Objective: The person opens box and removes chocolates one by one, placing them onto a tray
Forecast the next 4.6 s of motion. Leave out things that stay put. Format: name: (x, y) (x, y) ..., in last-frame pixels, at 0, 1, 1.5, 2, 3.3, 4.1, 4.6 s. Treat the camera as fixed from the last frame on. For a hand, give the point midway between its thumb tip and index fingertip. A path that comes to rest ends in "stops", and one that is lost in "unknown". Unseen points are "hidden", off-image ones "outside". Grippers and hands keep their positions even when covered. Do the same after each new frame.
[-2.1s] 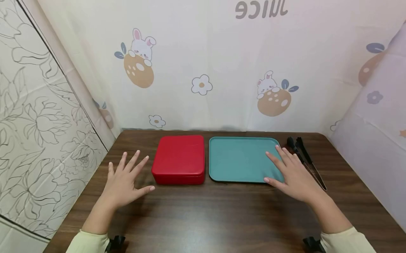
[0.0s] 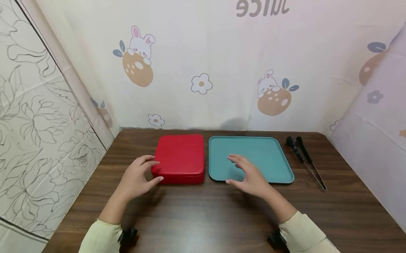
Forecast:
left hand: (166, 172) (182, 170) (186, 169) (184, 171) (185, 171) (187, 169) (189, 169)
right hand: (233, 170) (216, 168) (211, 169) (206, 169) (206, 168) (205, 165) (205, 165)

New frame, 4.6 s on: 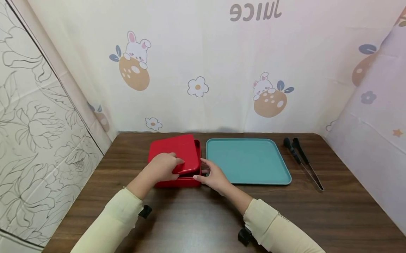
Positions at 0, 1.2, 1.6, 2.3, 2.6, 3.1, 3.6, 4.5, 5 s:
red square box lid: (173, 155) (171, 154) (169, 155) (171, 152) (171, 152) (170, 149) (171, 147) (162, 148) (154, 149)
left hand: (186, 172) (180, 172) (179, 174) (170, 173) (161, 165) (149, 161) (149, 160) (140, 162) (132, 163)
right hand: (202, 168) (204, 155) (193, 155) (195, 151) (198, 150) (199, 149) (201, 151) (205, 154) (217, 153)

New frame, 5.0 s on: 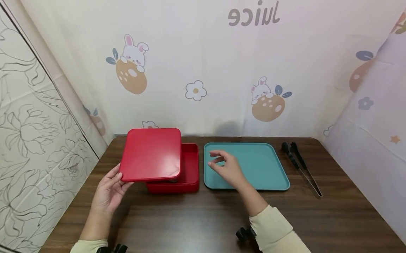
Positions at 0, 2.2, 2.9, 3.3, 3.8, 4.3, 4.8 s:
red square box lid: (151, 154) (113, 165) (118, 168) (121, 167) (123, 165) stops
left hand: (127, 169) (86, 182) (93, 181) (97, 179) (104, 173) stops
right hand: (215, 159) (301, 168) (315, 168) (315, 166) (312, 169) (312, 170) (312, 172)

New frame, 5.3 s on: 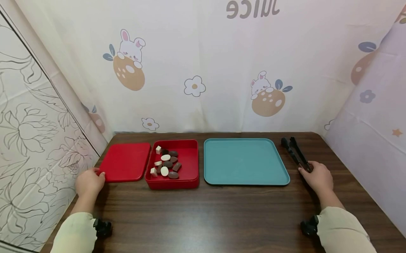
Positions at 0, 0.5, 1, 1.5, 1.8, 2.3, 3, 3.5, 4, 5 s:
black and steel tongs: (300, 161) (302, 160) (294, 155) (287, 153) (285, 153) (276, 151) (256, 149) (245, 153) (237, 155) (223, 155)
left hand: (104, 174) (104, 173) (106, 175) (109, 175) (113, 176) (117, 179) (125, 174) (135, 173) (146, 173) (159, 168)
right hand: (313, 167) (314, 166) (306, 163) (302, 161) (299, 162) (292, 161) (272, 159) (261, 164) (253, 166) (239, 164)

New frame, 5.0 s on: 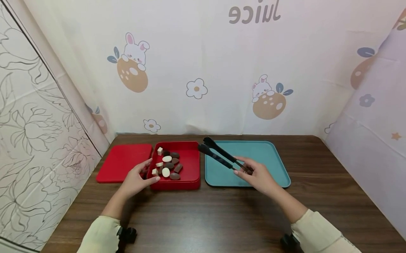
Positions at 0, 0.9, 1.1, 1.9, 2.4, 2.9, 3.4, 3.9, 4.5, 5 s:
black and steel tongs: (224, 156) (211, 163) (208, 162) (196, 161) (194, 161) stops
right hand: (240, 165) (228, 166) (224, 165) (213, 161) stops

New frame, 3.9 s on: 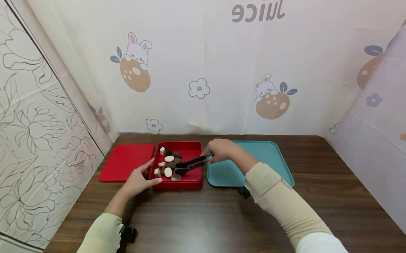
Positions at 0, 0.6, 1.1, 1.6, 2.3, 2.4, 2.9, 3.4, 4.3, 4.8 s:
black and steel tongs: (194, 163) (197, 162) (195, 163) (195, 163) (197, 161) (198, 160) (203, 159) (211, 157) (231, 150) (235, 149)
brown rectangular chocolate: (178, 168) (178, 168) (178, 168) (178, 168) (177, 166) (177, 165) (177, 161) (184, 157) (205, 146) (211, 145)
right hand: (211, 161) (213, 161) (213, 160) (214, 161) (217, 159) (217, 159) (221, 159) (229, 158) (250, 155) (253, 154)

